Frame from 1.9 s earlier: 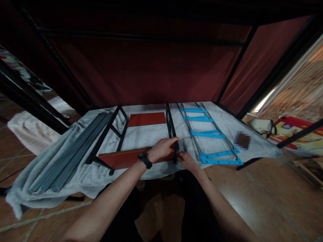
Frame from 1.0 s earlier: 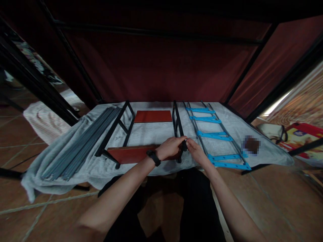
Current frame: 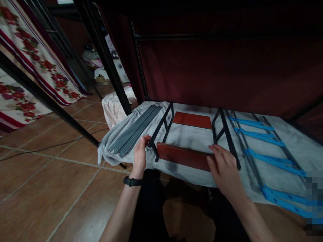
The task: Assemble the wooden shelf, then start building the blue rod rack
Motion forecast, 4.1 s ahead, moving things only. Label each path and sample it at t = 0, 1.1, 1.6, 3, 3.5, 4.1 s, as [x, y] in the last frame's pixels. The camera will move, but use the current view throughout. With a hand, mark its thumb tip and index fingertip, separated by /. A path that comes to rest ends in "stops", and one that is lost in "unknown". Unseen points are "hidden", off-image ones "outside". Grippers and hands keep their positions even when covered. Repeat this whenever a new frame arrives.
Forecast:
wooden shelf with black metal frame: [191, 137] [187, 141] [184, 143] [183, 143] [185, 143] [185, 142]
left hand: [142, 138]/[149, 137] [150, 145]/[151, 137] [151, 159]/[156, 157] unknown
right hand: [211, 159]/[209, 147] [160, 149]/[151, 142] [161, 149]/[153, 145] [164, 150]/[157, 142] stops

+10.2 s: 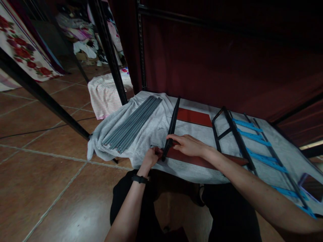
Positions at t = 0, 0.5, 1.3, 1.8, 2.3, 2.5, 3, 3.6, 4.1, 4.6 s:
wooden shelf with black metal frame: [201, 140] [201, 140] [200, 140] [200, 140] [201, 140] [201, 140] [200, 139] [198, 139] [194, 139] [193, 139]
small metal screw: hidden hidden hidden hidden hidden hidden [153, 141] [162, 143] stops
left hand: [162, 156]/[163, 155] [161, 156]/[165, 156] [160, 157]/[165, 156] [161, 156]/[163, 156] [161, 156]/[163, 155] [158, 153]/[161, 151] [153, 146]/[156, 147] [162, 144]/[162, 144] [162, 143]/[163, 144] [161, 143]/[165, 143]

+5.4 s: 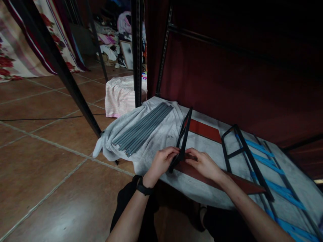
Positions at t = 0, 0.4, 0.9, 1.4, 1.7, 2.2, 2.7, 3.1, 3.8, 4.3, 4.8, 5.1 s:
left hand: [176, 153]/[181, 155] [176, 154]/[182, 156] [178, 156]/[184, 154] [180, 157]/[181, 146] [179, 160]/[178, 146] [179, 159]/[180, 148] [180, 154]/[180, 150] stops
right hand: [187, 160]/[183, 156] [187, 161]/[183, 156] [189, 162]/[183, 147] [189, 162]/[181, 145] [189, 162]/[180, 148] stops

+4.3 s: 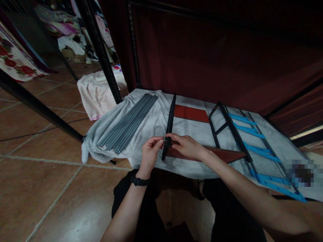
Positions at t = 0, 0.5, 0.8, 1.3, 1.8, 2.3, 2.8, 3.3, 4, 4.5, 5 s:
right hand: [173, 146]/[164, 136] [173, 146]/[165, 136] [173, 146]/[164, 136] [173, 146]/[164, 136] [173, 146]/[164, 136] [172, 146]/[165, 136] [173, 145]/[165, 136] [173, 145]/[165, 135] [178, 146]/[171, 132] [187, 146]/[182, 142] [187, 146]/[181, 142]

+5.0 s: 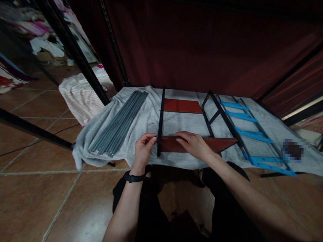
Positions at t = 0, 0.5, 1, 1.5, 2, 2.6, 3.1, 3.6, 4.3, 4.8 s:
left hand: [157, 138]/[156, 136] [156, 138]/[156, 137] [157, 138]/[156, 137] [157, 137]/[156, 136] [157, 138]/[156, 136] [157, 137]/[157, 137] [157, 138]/[156, 138] [157, 138]/[157, 138] [162, 153]/[163, 150] [165, 145]/[159, 150]
right hand: [179, 140]/[173, 137] [179, 139]/[173, 136] [179, 139]/[173, 136] [179, 139]/[174, 136] [179, 139]/[173, 136] [179, 139]/[173, 136] [179, 139]/[173, 137] [179, 140]/[173, 137] [206, 147]/[199, 138] [201, 140]/[197, 137]

